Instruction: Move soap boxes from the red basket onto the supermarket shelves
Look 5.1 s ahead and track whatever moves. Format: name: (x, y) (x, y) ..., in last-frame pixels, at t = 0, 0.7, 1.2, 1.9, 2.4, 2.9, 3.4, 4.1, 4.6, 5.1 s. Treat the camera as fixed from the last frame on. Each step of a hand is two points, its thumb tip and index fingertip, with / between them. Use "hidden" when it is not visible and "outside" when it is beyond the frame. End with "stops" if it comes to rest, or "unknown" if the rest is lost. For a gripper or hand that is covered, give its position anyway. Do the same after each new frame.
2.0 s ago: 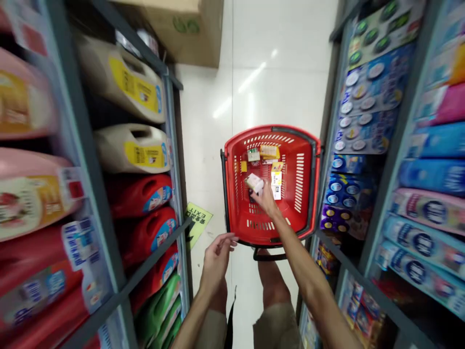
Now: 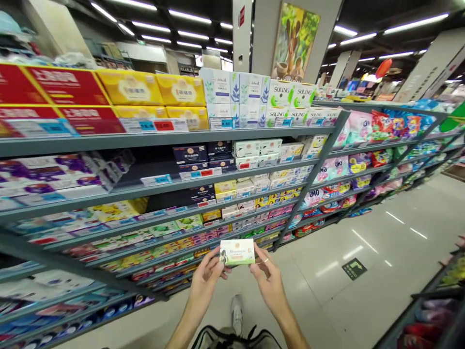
white and green soap box: (237, 252) (263, 206) (254, 188) (249, 180) (249, 182) (249, 181) (248, 182) stops
left hand: (224, 260)/(223, 247) (257, 210)/(250, 207) (252, 196)/(244, 191) (249, 194)/(241, 184) (250, 193)/(242, 183) (251, 195)/(242, 183) (250, 194)/(240, 183) (250, 196)/(241, 181) (250, 196)/(243, 185) (240, 194)/(241, 192)
right hand: (254, 264)/(255, 244) (275, 210)/(272, 202) (265, 191)/(263, 186) (260, 184)/(257, 179) (258, 182)/(256, 180) (260, 182)/(256, 180) (260, 181)/(257, 182) (257, 182)/(256, 183) (258, 182)/(257, 183) (252, 190)/(249, 190)

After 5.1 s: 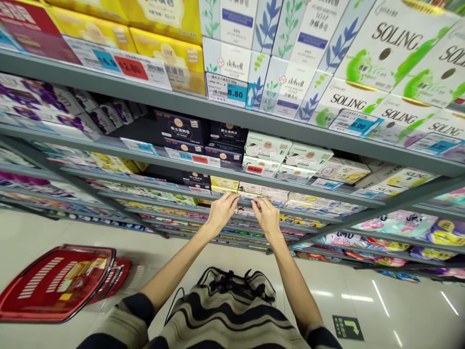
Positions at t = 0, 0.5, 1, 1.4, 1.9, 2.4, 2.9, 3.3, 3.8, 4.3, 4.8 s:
left hand: (238, 199)/(241, 197) (237, 198)/(239, 197) (235, 190)/(235, 182) (247, 203)/(248, 193) (269, 205)/(270, 191) (266, 202)/(268, 194) (268, 200)/(267, 195) (267, 201)/(266, 192) (273, 199)/(270, 189) (271, 200)/(269, 189) (271, 204)/(271, 190)
right hand: (254, 202)/(252, 200) (253, 201)/(252, 200) (264, 195)/(266, 193) (278, 200)/(279, 195) (285, 199)/(287, 193) (278, 201)/(276, 196) (278, 202)/(275, 198) (286, 201)/(285, 194) (285, 198)/(285, 195) stops

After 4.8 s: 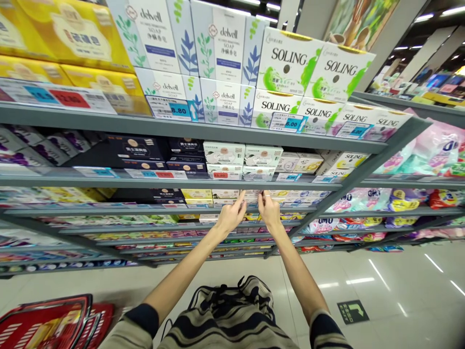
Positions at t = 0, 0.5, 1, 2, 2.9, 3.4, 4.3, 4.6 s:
left hand: (245, 205)/(244, 191) (252, 210)/(240, 192) (253, 210)/(240, 193) (252, 211)/(243, 195) (247, 203)/(235, 188) (255, 203)/(238, 188) (254, 204)/(237, 188) (260, 222)/(255, 209)
right hand: (260, 195)/(260, 193) (258, 204)/(264, 193) (255, 202)/(263, 191) (257, 204)/(262, 195) (257, 207)/(261, 196) (255, 208)/(262, 195) (257, 207)/(263, 195) (275, 210)/(277, 202)

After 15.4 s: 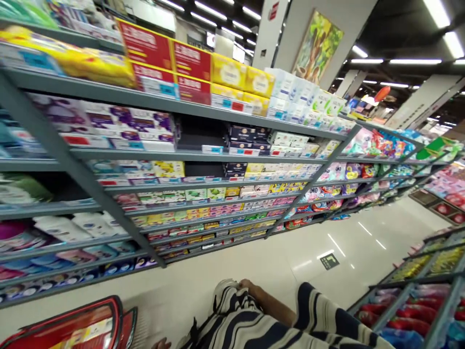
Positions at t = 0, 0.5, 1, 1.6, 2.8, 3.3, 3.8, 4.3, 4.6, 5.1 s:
dark navy soap box: hidden hidden outside outside (199, 293) (310, 252) (317, 200) (319, 180) (317, 181) (318, 169)

